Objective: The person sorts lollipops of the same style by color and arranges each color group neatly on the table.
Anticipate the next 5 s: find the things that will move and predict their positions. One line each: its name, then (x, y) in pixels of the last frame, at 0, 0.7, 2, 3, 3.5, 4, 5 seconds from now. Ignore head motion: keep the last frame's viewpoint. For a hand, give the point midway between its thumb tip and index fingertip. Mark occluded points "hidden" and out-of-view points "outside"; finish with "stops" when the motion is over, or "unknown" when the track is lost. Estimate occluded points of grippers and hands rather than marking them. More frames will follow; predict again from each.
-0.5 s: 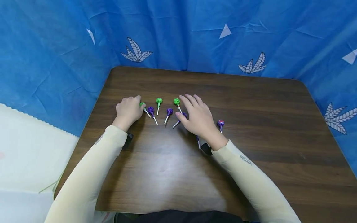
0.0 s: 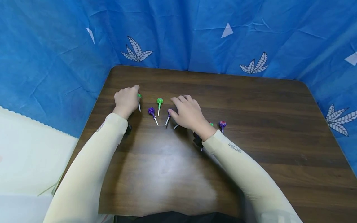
green lollipop: (198, 120) (198, 120) (198, 120) (198, 120) (204, 118) (206, 105) (213, 102)
left hand: (137, 94) (136, 91) (146, 102) (196, 112) (203, 116) (206, 102) (215, 98)
right hand: (169, 104) (157, 101) (180, 96) (207, 118) (211, 126) stops

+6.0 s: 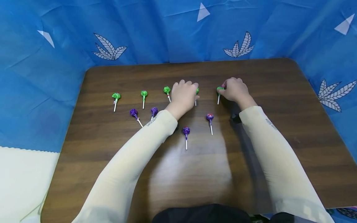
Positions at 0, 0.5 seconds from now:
green lollipop: (219, 93) (219, 100)
left hand: (198, 93) (156, 83)
right hand: (222, 90) (211, 80)

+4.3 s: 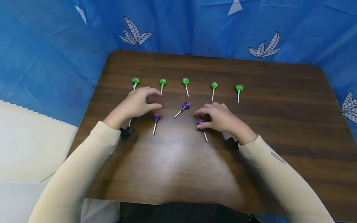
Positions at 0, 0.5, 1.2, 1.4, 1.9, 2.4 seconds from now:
purple lollipop: (184, 108) (194, 111) (201, 122) (197, 130) (196, 134) (197, 135)
purple lollipop: (202, 128) (219, 128) (223, 128) (222, 129) (229, 133) (229, 146)
left hand: (161, 101) (191, 106) (188, 114) (184, 123) (185, 127) (186, 126)
right hand: (196, 121) (204, 121) (204, 121) (204, 121) (209, 124) (210, 135)

